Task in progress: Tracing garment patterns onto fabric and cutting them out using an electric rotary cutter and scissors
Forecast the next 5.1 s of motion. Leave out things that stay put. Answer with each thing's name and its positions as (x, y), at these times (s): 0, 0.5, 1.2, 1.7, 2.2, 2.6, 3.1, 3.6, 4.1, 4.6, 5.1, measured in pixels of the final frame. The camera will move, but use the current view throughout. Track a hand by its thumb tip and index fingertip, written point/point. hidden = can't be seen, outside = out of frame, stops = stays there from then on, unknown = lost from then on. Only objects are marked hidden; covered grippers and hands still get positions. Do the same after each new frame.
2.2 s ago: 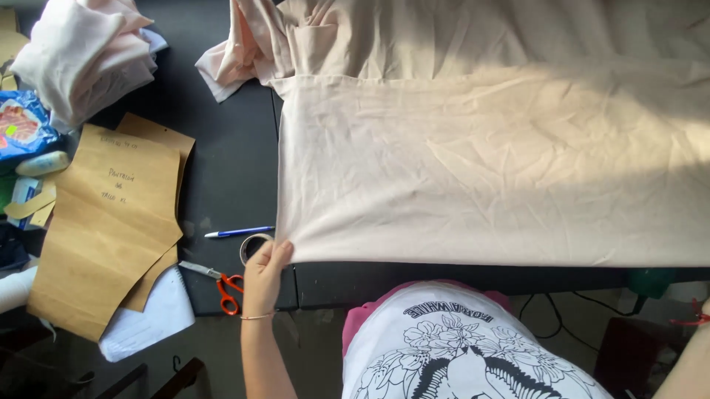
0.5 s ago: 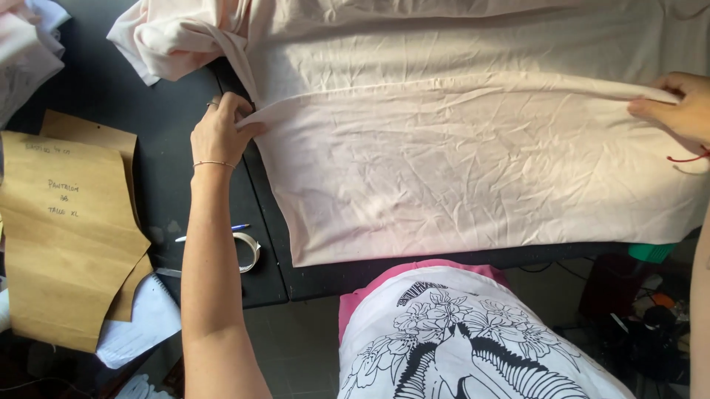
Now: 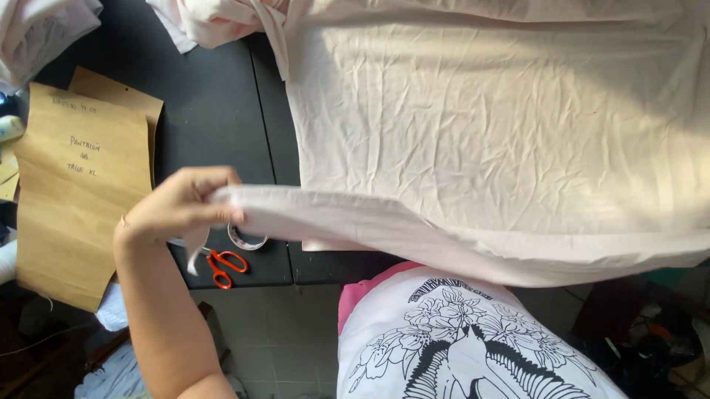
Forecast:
pale pink fabric sheet: (488, 139) (494, 110) (498, 94) (502, 93) (453, 90) (420, 101) (490, 105) stops
blue ballpoint pen: (221, 205) (221, 205) (221, 205) (221, 205) (221, 205) (221, 205) (219, 201) (243, 191) (504, 188) (608, 194) (602, 181)
brown paper pattern, size XL: (83, 188) (83, 188) (83, 188) (83, 188) (83, 188) (83, 188) (83, 188) (90, 196) (341, 129) (452, 157) (466, 147)
left hand: (252, 217)/(246, 203) (260, 65)/(255, 68) (429, 130)/(439, 106) (309, 190)/(299, 181) (291, 209)/(278, 210) (286, 239)/(277, 235) (176, 230)/(157, 226) (131, 222)/(113, 212) (350, 260)/(357, 267) (372, 233)/(384, 229) (321, 190)/(308, 179)

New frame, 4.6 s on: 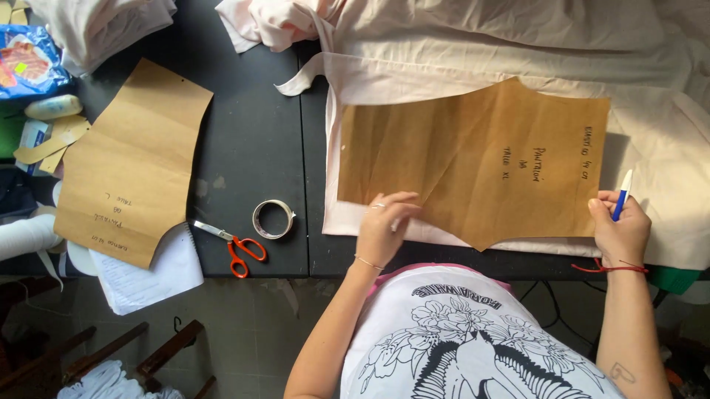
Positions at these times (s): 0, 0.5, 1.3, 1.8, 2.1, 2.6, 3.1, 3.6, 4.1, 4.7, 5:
blue ballpoint pen: (621, 199) (614, 191) (595, 187) (598, 190) (605, 192) (605, 191) (610, 192) (606, 190) (604, 190) (652, 174) (614, 135)
brown paper pattern, size XL: (477, 163) (489, 158) (456, 158) (457, 156) (461, 157) (466, 158) (470, 159) (468, 157) (462, 155) stops
left hand: (407, 216)/(420, 212) (359, 180)/(346, 172) (342, 179)/(332, 180) (343, 179)/(333, 180) (345, 180)/(335, 181) (344, 183)/(337, 184) (345, 183)/(339, 183) (339, 182)/(335, 186) (387, 185)/(391, 182) (527, 213)/(554, 169) (555, 212)/(575, 140)
right hand: (594, 204)/(596, 198) (595, 195)/(598, 188) (574, 195)/(576, 191) (578, 191)/(579, 189) (580, 191)/(583, 189) (580, 191)/(583, 190) (584, 193)/(586, 192) (582, 189)/(584, 189) (580, 188)/(582, 189) (645, 166)/(638, 173) (610, 132)/(617, 121)

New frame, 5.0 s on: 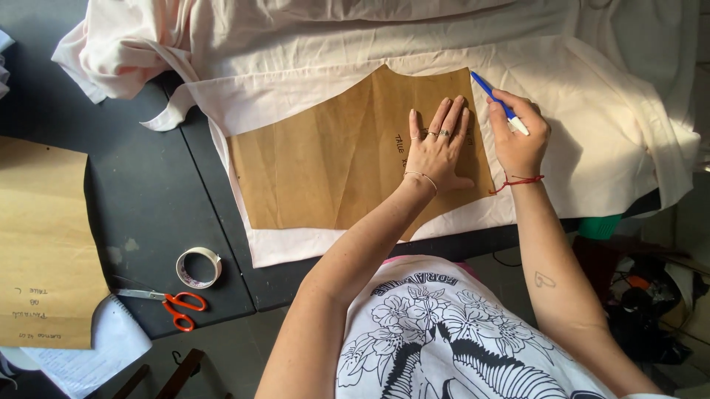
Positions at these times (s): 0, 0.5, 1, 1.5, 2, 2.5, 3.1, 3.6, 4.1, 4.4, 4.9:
blue ballpoint pen: (499, 103) (507, 200) (442, 87) (424, 74) (501, 70) (253, 125) (372, 77) (298, 136) (221, 151) (224, 127) (274, 222)
left hand: (469, 188)/(468, 112) (469, 187)/(466, 110) (411, 157)/(399, 105) (409, 168)/(393, 93) (382, 167)/(365, 119) (321, 190)/(254, 145) (319, 191)/(253, 141) (318, 220)/(280, 190) (316, 226)/(280, 199) (270, 230)/(261, 214) (243, 224)/(255, 219)
right hand: (493, 103)/(495, 90) (499, 197)/(498, 189) (431, 86)/(426, 79) (411, 73)/(408, 72) (478, 67)/(481, 62) (242, 131)/(238, 127) (351, 81)/(353, 78) (284, 146)/(283, 143) (217, 171)/(219, 166) (216, 143)/(219, 141) (267, 231)/(261, 229)

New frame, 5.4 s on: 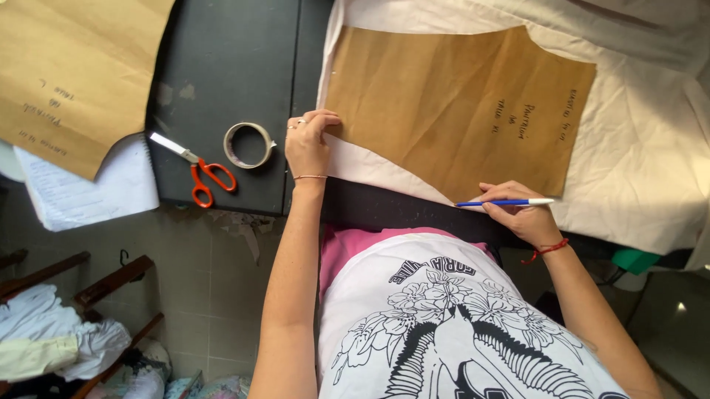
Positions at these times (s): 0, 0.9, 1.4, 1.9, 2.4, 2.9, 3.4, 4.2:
blue ballpoint pen: (505, 203) (632, 196) (590, 165) outside outside outside (422, 206) (478, 180)
brown paper pattern, size XL: (464, 109) (464, 109) (481, 110) outside outside hidden hidden hidden
roll of masking tape: (247, 145) (247, 145) (247, 145) (247, 145) (247, 145) (247, 145) (249, 152) (374, 207)
left hand: (319, 123)/(337, 124) (467, 194)/(484, 154) (477, 192)/(498, 152) (554, 352)/(579, 365) outside (449, 350)/(469, 348) (270, 173)/(256, 167) (367, 206)/(361, 215)
right hand: (480, 205)/(479, 198) (584, 192)/(578, 191) (569, 163)/(567, 181) outside outside outside/(531, 377) (397, 184)/(401, 174) (393, 167)/(400, 198)

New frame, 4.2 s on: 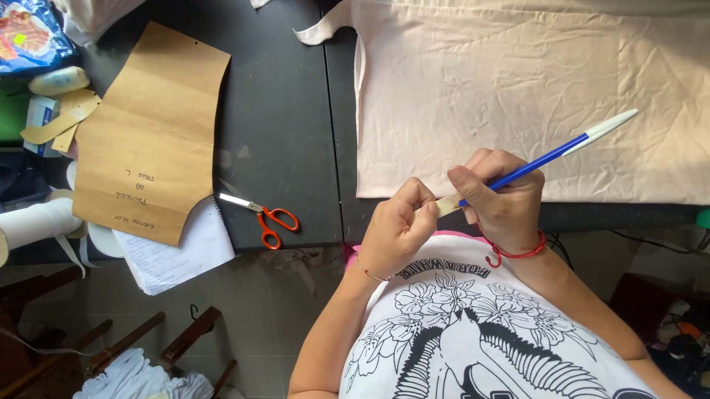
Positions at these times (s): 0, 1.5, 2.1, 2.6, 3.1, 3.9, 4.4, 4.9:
blue ballpoint pen: (548, 157) (501, 205) (592, 178) (602, 95) (431, 146) (318, 117) stops
roll of masking tape: (444, 206) (445, 174) (340, 133) (300, 141) (288, 140) stops
green electric rotary cutter: (703, 218) (703, 218) (703, 218) (703, 218) (703, 218) outside (690, 305) (647, 286)
left hand: (435, 208)/(430, 217) (456, 171)/(458, 158) (355, 131)/(358, 118) (336, 147)/(324, 126) (432, 159)/(432, 133) (509, 178)/(535, 160) (580, 208)/(607, 199) (587, 203)/(606, 197)
right hand: (455, 166)/(467, 193) (471, 161)/(471, 165) (560, 133)/(561, 129) (579, 117)/(625, 99) (464, 154)/(468, 127) outside (669, 316)/(690, 299) (636, 293)/(651, 278)

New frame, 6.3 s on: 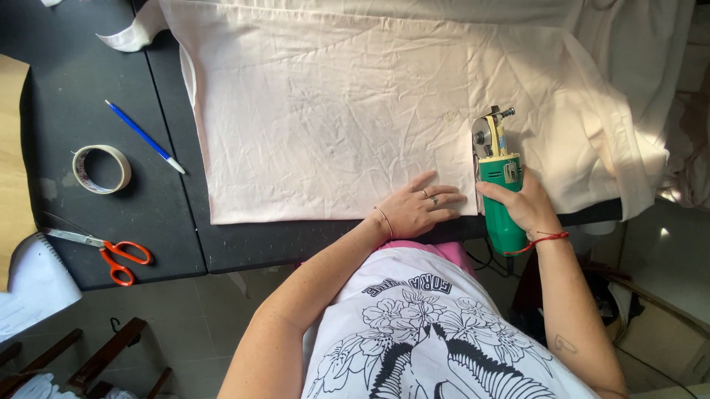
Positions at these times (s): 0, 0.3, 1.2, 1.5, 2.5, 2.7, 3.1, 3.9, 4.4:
green electric rotary cutter: (500, 183) (494, 134) (528, 36) (507, 31) (444, 37) (431, 35) (440, 14) outside (354, 11)
left hand: (438, 215)/(458, 213) (437, 216)/(456, 215) (400, 128)/(417, 105) (401, 129)/(416, 104) (401, 130)/(408, 106) (402, 132)/(409, 105) (396, 116)/(401, 93) (381, 99)/(384, 70) (380, 94)/(380, 72)
right hand: (473, 184)/(492, 175) (459, 144)/(481, 138) (545, 69)/(533, 51) (522, 60)/(505, 41) (456, 71)/(460, 53) (439, 70)/(447, 51) (460, 45)/(456, 26) (441, 12)/outside (390, 31)/(375, 15)

